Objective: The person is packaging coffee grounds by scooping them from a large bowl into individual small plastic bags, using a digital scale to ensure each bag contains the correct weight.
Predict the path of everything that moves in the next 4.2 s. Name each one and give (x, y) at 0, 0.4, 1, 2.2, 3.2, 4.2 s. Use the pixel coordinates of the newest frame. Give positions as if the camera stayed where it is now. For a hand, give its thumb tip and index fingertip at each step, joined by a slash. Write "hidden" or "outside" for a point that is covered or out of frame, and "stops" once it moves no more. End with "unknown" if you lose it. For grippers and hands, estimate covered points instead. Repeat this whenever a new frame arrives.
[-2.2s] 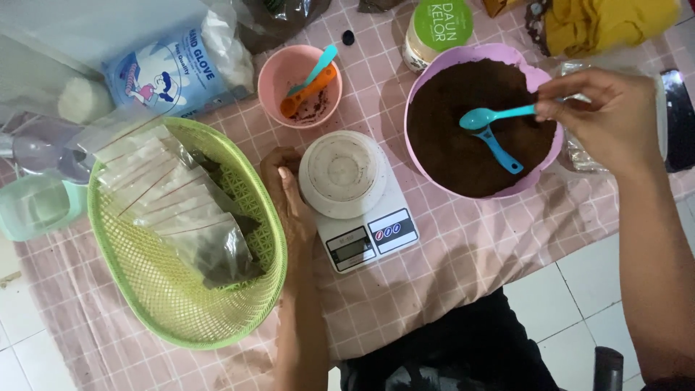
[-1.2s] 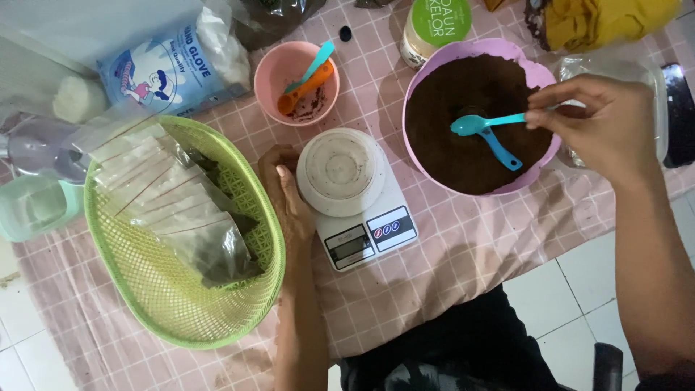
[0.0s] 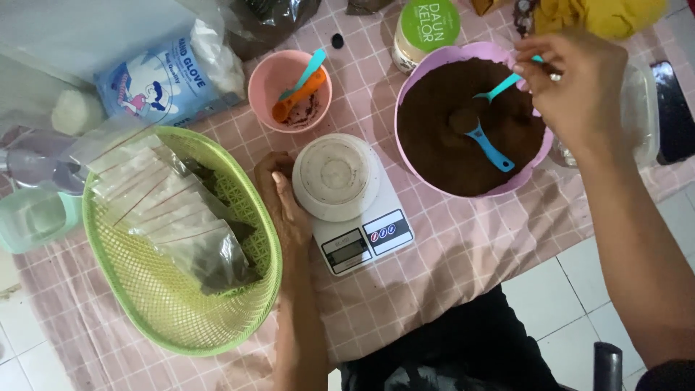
blue measuring scoop: (483, 141) (483, 141) (481, 139) (492, 99) (345, 174) (344, 177)
left hand: (275, 176)/(291, 158) (276, 173)/(289, 156) (275, 173)/(287, 156) (264, 176)/(286, 164) stops
right hand: (515, 62)/(517, 45) (509, 109)/(518, 106) (500, 173)/(520, 167) (533, 96)/(531, 91) (376, 181)/(369, 176) (378, 184)/(379, 182)

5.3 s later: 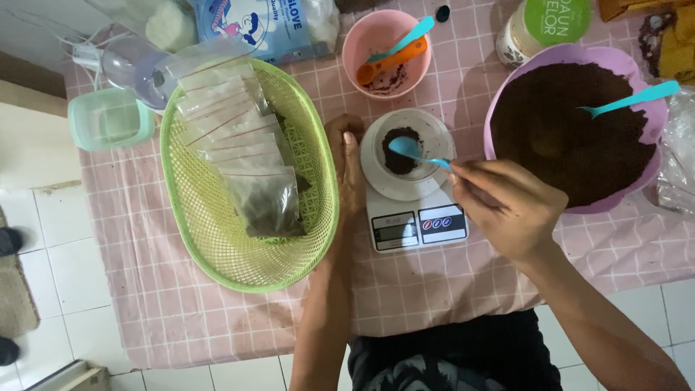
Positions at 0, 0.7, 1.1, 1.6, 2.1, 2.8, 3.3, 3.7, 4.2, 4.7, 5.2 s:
blue measuring scoop: (426, 157) (462, 138) (600, 100) (575, 91) (619, 85) (561, 114) (533, 141) (528, 143) (555, 116) (591, 97) (501, 120)
right hand: (446, 172)/(451, 168) (492, 150)/(500, 134) (658, 88)/(641, 91) (583, 102)/(594, 84) (626, 97)/(631, 82) (580, 125)/(574, 112) (542, 155)/(531, 141) (529, 161)/(527, 150) (561, 123)/(567, 109) (640, 69)/(633, 78) (544, 108)/(541, 101)

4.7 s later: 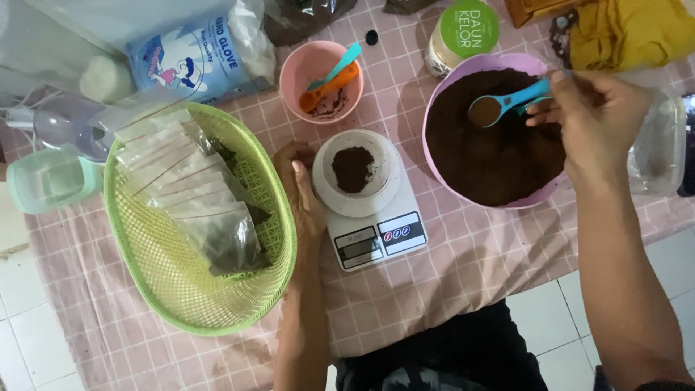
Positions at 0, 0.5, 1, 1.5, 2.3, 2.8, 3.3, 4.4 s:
blue measuring scoop: (515, 99) (433, 132) (385, 164) (386, 169) (377, 175) (382, 161) (372, 177) (371, 169)
left hand: (293, 165)/(309, 147) (287, 167)/(303, 152) (284, 168)/(298, 153) (288, 166)/(300, 150) (278, 168)/(296, 155) (282, 168)/(296, 154) stops
right hand: (549, 70)/(546, 78) (464, 119)/(463, 111) (392, 173)/(400, 170) (407, 186)/(413, 180) (393, 183)/(398, 186) (392, 175)/(405, 174) (385, 183)/(396, 182) (390, 179)/(402, 178)

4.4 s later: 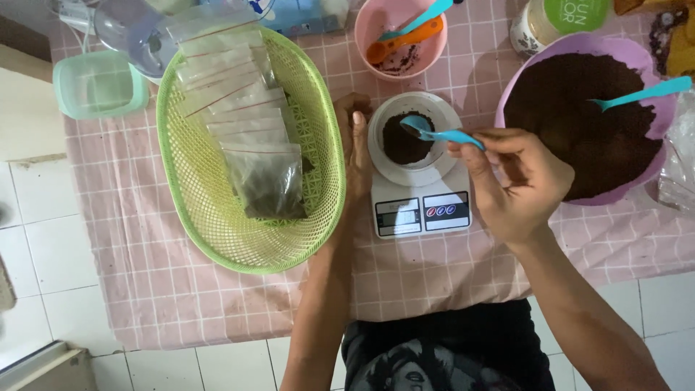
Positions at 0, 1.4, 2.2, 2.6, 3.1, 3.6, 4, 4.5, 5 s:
turquoise plastic spoon: (637, 96) (637, 96) (637, 96) (637, 96) (620, 86) (628, 60) (642, 60) (633, 69) (633, 69)
blue measuring scoop: (440, 135) (619, 139) (623, 121) (618, 122) (618, 122) (618, 122) (618, 122) (625, 119) (629, 117)
right hand: (465, 146)/(478, 148) (686, 133)/(685, 144) (689, 118)/(692, 102) (686, 91)/outside (629, 69)/(645, 91) (669, 44)/(658, 51) (676, 45)/(671, 45) (661, 99)/(689, 98) (648, 112)/(653, 100)

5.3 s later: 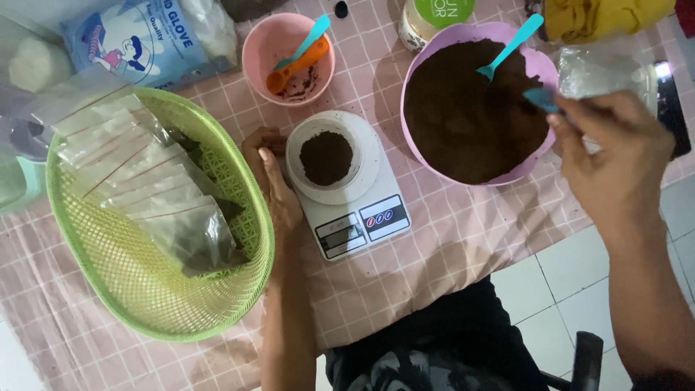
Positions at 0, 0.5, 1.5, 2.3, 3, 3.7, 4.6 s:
blue measuring scoop: (548, 105) (507, 154) (520, 131) (525, 86) (348, 147) (343, 151) (337, 164)
left hand: (259, 151)/(276, 131) (261, 150)/(278, 131) (263, 151)/(278, 132) (254, 151)/(272, 133) (246, 156)/(264, 140) stops
right hand: (553, 115)/(560, 98) (499, 171)/(502, 152) (509, 134)/(515, 122) (578, 48)/(567, 67) (365, 155)/(364, 143) (363, 176)/(364, 155) (357, 167)/(355, 158)

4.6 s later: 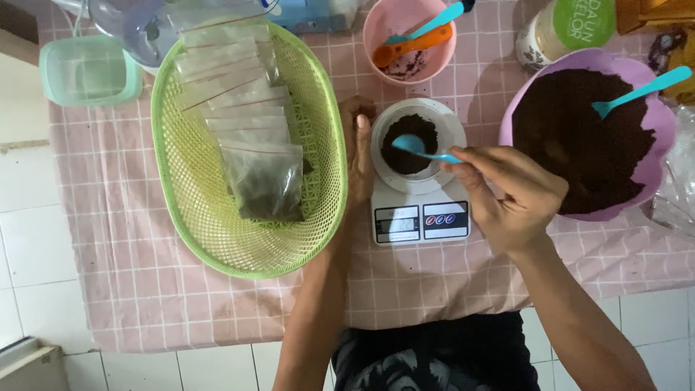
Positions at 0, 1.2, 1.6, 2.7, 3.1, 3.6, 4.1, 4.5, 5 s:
turquoise plastic spoon: (638, 92) (638, 92) (638, 92) (638, 92) (626, 86) (622, 94) (680, 82) (486, 133) (465, 138)
blue measuring scoop: (428, 153) (448, 143) (651, 115) (643, 154) stops
left hand: (357, 116)/(375, 112) (358, 113)/(373, 105) (364, 118)/(380, 114) (359, 118)/(372, 105) (361, 117)/(375, 105) (360, 113)/(375, 102) (358, 112)/(375, 106) (359, 109)/(363, 91) (360, 111)/(377, 91)
right hand: (455, 161)/(456, 152) (483, 163)/(481, 150) outside/(685, 104) (636, 90)/(677, 71) (637, 76)/(649, 86) (623, 82)/(644, 104) outside (507, 126)/(494, 127) (473, 136)/(459, 137)

